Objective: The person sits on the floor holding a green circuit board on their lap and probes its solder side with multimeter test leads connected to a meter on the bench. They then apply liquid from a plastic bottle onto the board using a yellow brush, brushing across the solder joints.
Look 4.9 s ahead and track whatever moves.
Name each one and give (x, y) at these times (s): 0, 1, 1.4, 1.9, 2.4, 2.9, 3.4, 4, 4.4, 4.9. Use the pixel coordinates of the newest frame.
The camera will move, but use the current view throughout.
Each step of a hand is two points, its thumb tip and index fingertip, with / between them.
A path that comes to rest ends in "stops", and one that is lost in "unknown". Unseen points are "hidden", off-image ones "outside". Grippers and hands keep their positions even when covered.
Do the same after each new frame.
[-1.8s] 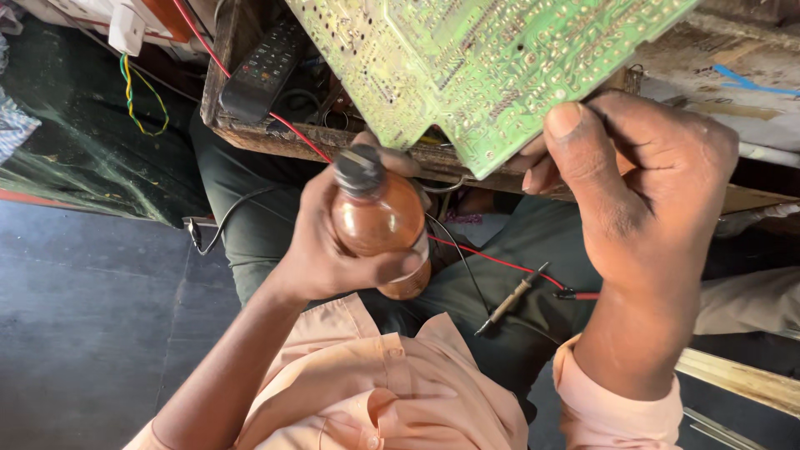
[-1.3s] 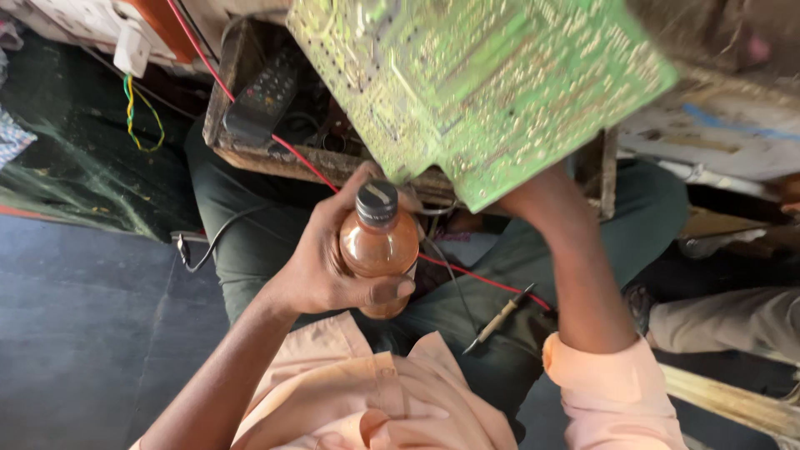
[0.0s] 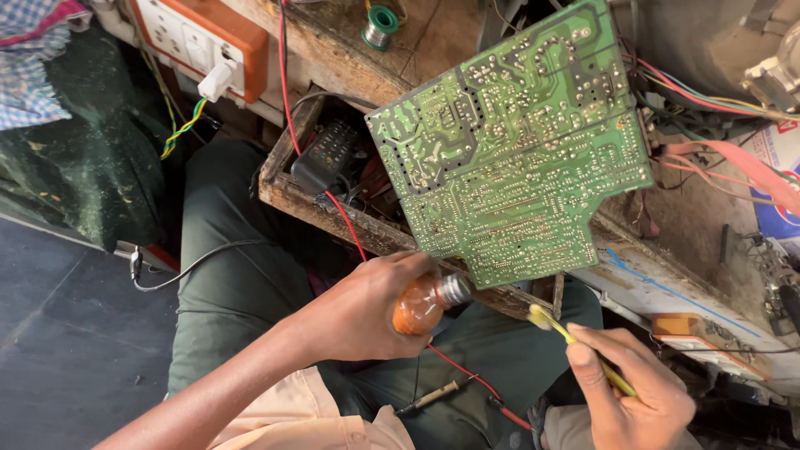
orange plastic bottle: (416, 307) (409, 319) (418, 386) (420, 390) (407, 380) (401, 366) (405, 339) (408, 344) stops
black bottle cap: (456, 290) (469, 318) (469, 380) hidden hidden hidden hidden hidden hidden hidden
yellow toothbrush: (580, 349) (521, 292) (467, 332) (475, 372) (717, 245) (776, 320) (554, 356) (480, 353) (473, 353) (472, 355)
left hand: (426, 339)/(436, 280) (402, 342)/(442, 277) (395, 419)/(431, 364) (397, 438)/(439, 377) (385, 422)/(423, 365) (377, 407)/(413, 354) (376, 377)/(404, 326) (371, 370)/(413, 316) (366, 365)/(401, 328) (365, 367)/(398, 329)
right hand: (576, 344)/(581, 324) (539, 332)/(534, 304) (453, 400)/(468, 348) (466, 406)/(476, 375) (673, 258)/(689, 253) (737, 315)/(732, 297) (591, 359)/(590, 346) (487, 360)/(500, 341) (471, 359)/(487, 339) (471, 360)/(488, 341)

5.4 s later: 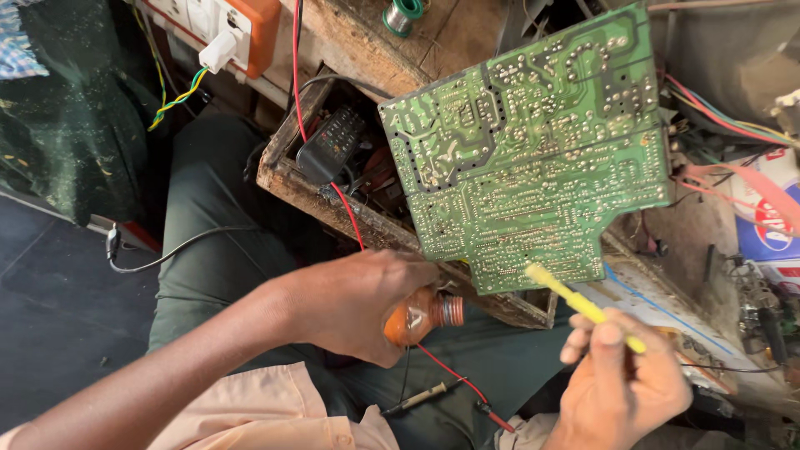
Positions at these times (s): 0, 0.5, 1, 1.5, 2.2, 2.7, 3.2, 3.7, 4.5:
orange plastic bottle: (410, 318) (432, 321) (428, 315) (431, 315) (430, 314) (431, 310) stops
yellow toothbrush: (582, 306) (571, 266) (545, 265) (526, 276) (513, 290) (503, 288) (510, 272) (548, 281) (579, 277)
left hand: (390, 356)/(432, 296) (424, 367)/(475, 272) (423, 357)/(472, 284) (424, 355)/(470, 287) stops
right hand: (606, 325)/(604, 318) (607, 278)/(609, 267) (586, 280)/(577, 274) (560, 286)/(557, 278) (516, 312)/(522, 313) (508, 306)/(512, 307) (514, 305)/(517, 306) (541, 307)/(545, 303) (561, 303)/(560, 308)

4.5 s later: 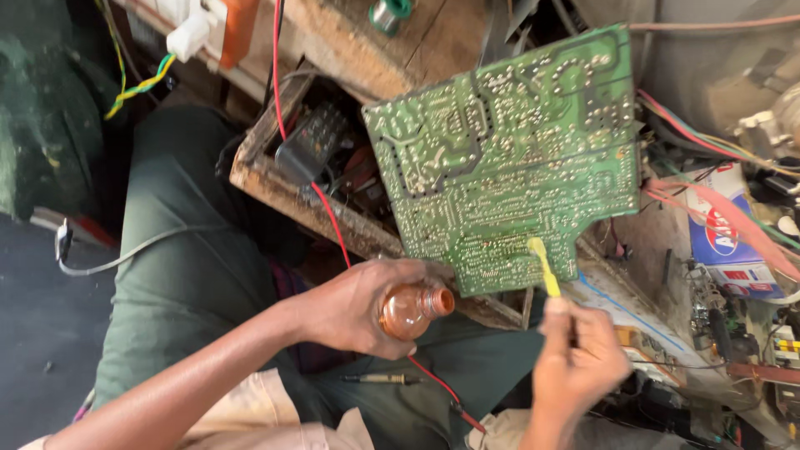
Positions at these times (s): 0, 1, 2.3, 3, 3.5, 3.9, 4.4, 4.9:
yellow toothbrush: (550, 280) (517, 280) (517, 271) (477, 279) (474, 282) (581, 266) (501, 271) (518, 265)
right hand: (533, 305)/(532, 310) (523, 297)/(528, 305) (509, 297)/(509, 304) (510, 297)/(516, 302) (513, 304)/(514, 304) (587, 296)/(605, 283) (514, 294)/(525, 280) (520, 298)/(528, 285)

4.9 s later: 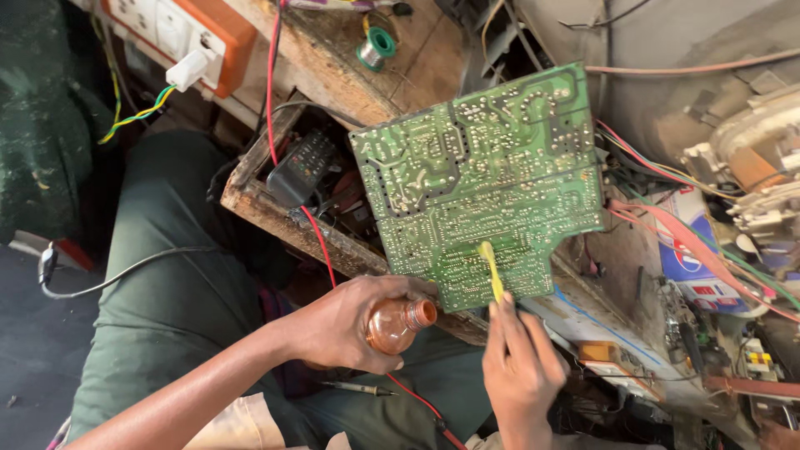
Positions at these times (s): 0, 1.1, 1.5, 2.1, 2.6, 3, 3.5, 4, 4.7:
orange plastic bottle: (391, 326) (392, 327) (391, 327) (384, 334) (369, 345) (367, 348) (379, 346) (383, 340) (392, 339)
yellow toothbrush: (496, 283) (530, 281) (445, 304) (483, 342) (443, 355) (437, 356) (440, 359) (558, 287) (485, 281)
left hand: (395, 369)/(433, 294) (395, 368)/(432, 299) (393, 369)/(429, 304) (364, 374)/(422, 315) (344, 358)/(393, 325) (344, 355)/(386, 330) (347, 362)/(386, 329) (367, 385)/(417, 314) (386, 385)/(439, 297)
right hand: (499, 315)/(506, 302) (507, 308)/(505, 309) (480, 328)/(478, 322) (519, 351)/(527, 346) (432, 366)/(447, 347) (427, 369)/(440, 352) (449, 366)/(460, 353) (562, 311)/(567, 301) (516, 304)/(521, 300)

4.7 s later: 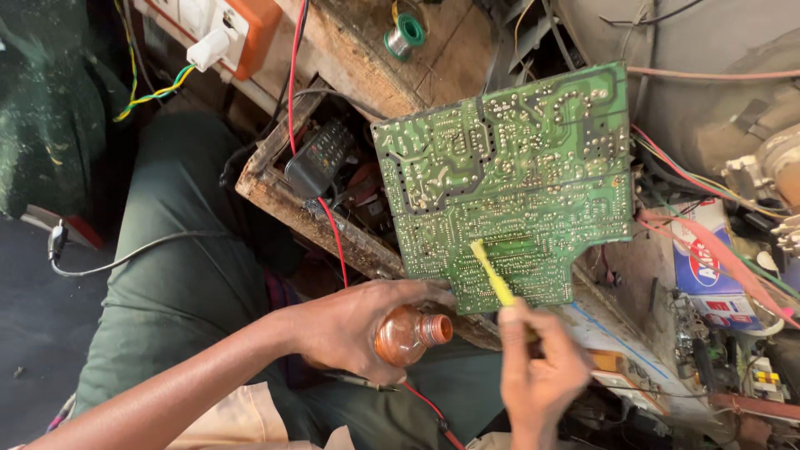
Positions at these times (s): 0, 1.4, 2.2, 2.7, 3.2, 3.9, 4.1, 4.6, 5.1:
yellow toothbrush: (499, 284) (498, 274) (514, 295) (531, 276) (536, 280) (572, 315) (570, 296) (566, 318) (525, 298)
left hand: (394, 385)/(452, 298) (411, 382)/(445, 313) stops
right hand: (530, 310)/(536, 305) (504, 308)/(511, 308) (516, 316)/(521, 312) (531, 312)/(535, 309) (537, 315)/(543, 311) (585, 346)/(589, 337) (575, 324)/(583, 307) (558, 344)/(569, 330) (549, 332)/(554, 325)

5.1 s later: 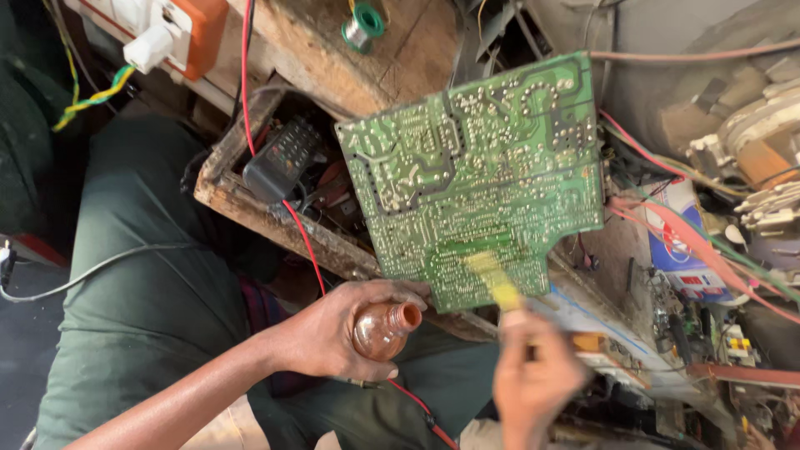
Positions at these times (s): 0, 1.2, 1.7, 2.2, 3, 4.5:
yellow toothbrush: (502, 289) (597, 300) (538, 293) (530, 285) (506, 279) (504, 298)
right hand: (527, 321)/(531, 314) (563, 330)/(562, 325) (523, 328)/(526, 322) (506, 322)/(506, 313) (492, 316)/(489, 319) (508, 325)/(521, 306)

